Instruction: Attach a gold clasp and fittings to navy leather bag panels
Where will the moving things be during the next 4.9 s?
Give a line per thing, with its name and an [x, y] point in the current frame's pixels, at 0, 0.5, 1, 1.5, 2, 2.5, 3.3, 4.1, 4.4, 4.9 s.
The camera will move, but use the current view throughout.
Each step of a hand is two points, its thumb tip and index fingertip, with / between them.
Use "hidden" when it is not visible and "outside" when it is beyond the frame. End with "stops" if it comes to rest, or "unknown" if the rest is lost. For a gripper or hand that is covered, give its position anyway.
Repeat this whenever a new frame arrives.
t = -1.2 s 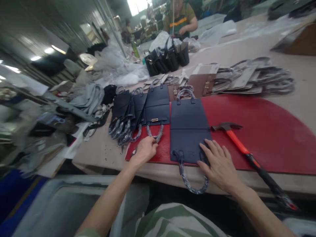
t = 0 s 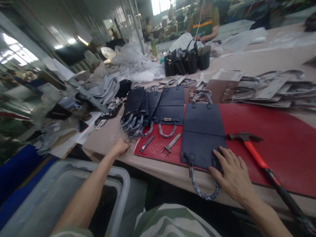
claw hammer with orange and black handle: [262, 163] [262, 163] [262, 163] [262, 163] [262, 163] [259, 168] [284, 185] [261, 167] [259, 170] [259, 170]
thin round steel hole punch: hidden [189, 148] [200, 148] [201, 150] [203, 152] [206, 154] [207, 156] [207, 156] [207, 157] [170, 135]
left hand: [130, 145]/[127, 148] [192, 152]/[187, 147] [200, 151]/[198, 149] [200, 152]/[201, 152] [202, 155]/[205, 156] [204, 156]/[207, 158] [204, 158]/[208, 161] [205, 159]/[208, 160] [206, 159]/[208, 161] [172, 139]/[172, 139]
right hand: [211, 164]/[213, 151] [211, 167]/[213, 152] [211, 168]/[213, 152] [211, 168]/[213, 152] [233, 167]/[232, 156] [249, 168]/[251, 169] [292, 190]/[298, 207] [257, 167]/[259, 171] [227, 169]/[222, 163] [227, 170]/[222, 162]

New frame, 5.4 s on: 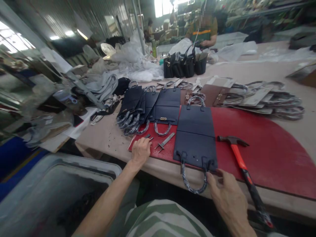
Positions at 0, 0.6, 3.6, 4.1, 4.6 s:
left hand: [150, 143]/[150, 142] [171, 164]/[172, 164] outside [109, 186]/[113, 183] [150, 141]/[151, 142]
right hand: [211, 173]/[215, 170] [206, 182]/[210, 186] [87, 180]/[88, 172] [141, 162]/[139, 156] [191, 169]/[192, 162]

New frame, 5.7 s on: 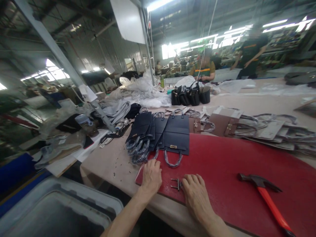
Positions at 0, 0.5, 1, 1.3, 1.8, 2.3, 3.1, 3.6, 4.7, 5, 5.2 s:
navy leather bag panel with gold clasp: [177, 134] [179, 133] [204, 157] [210, 162] [216, 167] [216, 167] [212, 163] [213, 169] [214, 169] [214, 171] [215, 172]
two-pronged flat steel punch: [179, 184] [197, 193] outside [257, 232] hidden hidden [183, 169] [186, 178] [188, 176] [186, 172] [186, 173]
left hand: [159, 169]/[160, 165] [182, 160]/[185, 162] [219, 232]/[221, 230] outside outside/[233, 233] [192, 234]/outside [196, 179]/[192, 176] [196, 187]/[195, 183] [199, 185]/[200, 186] [197, 179]/[197, 179] [197, 183]/[197, 182]
right hand: [183, 184]/[181, 185] [202, 196]/[199, 195] outside [252, 234]/outside outside/[218, 224] outside/[217, 236] [224, 230]/[224, 233] outside [210, 201]/[205, 197] [208, 208]/[205, 202] [207, 212]/[210, 221]

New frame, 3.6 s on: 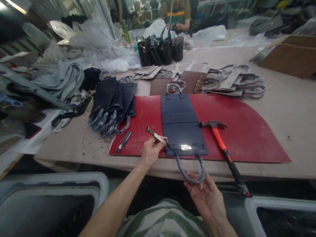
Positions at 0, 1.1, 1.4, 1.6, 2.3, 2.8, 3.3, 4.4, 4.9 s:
two-pronged flat steel punch: [157, 136] [158, 134] [156, 131] [155, 132] [157, 137] [154, 138] [154, 141] [162, 139] [165, 144]
left hand: [166, 141]/[166, 139] [167, 139]/[169, 139] [165, 134]/[166, 134] [165, 137]/[167, 137] [166, 142]/[167, 141] [163, 143]/[164, 142] [163, 147]/[164, 144] [167, 144]/[169, 141] [169, 148]/[170, 146]
right hand: [203, 172]/[197, 174] [176, 149]/[173, 147] [175, 154]/[174, 150] [174, 157]/[176, 162] [173, 158]/[173, 156] [171, 160]/[170, 164] [171, 159]/[169, 164] [173, 156]/[169, 156] [183, 176]/[181, 176]

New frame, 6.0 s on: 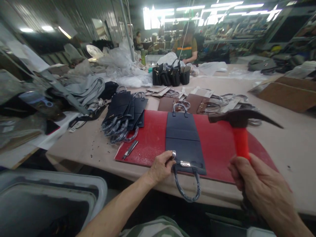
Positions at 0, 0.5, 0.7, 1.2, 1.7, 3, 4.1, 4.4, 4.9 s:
claw hammer with orange and black handle: [243, 158] [226, 171] [220, 176] [222, 162] [228, 169] stops
two-pronged flat steel punch: [174, 155] [174, 155] [172, 155] [172, 156] [169, 163] [180, 148] stops
left hand: [173, 161]/[176, 159] [173, 162]/[175, 160] [173, 161]/[175, 159] [172, 161]/[175, 160] [171, 163]/[173, 161] [190, 154]/[189, 153] stops

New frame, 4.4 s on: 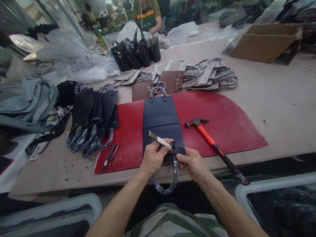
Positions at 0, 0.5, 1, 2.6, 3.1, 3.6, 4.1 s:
claw hammer with orange and black handle: [212, 143] [212, 143] [212, 143] [212, 144] [264, 141] [233, 143] [219, 144]
two-pronged flat steel punch: [160, 140] [162, 139] [161, 139] [176, 145] stops
left hand: [170, 145]/[171, 143] [170, 145]/[171, 142] [169, 145]/[171, 142] [177, 153]/[178, 151] [177, 153]/[178, 153] stops
right hand: [175, 156]/[176, 155] [174, 160]/[176, 160] [175, 158]/[176, 160] [214, 148]/[217, 148] [241, 145]/[239, 157] unknown

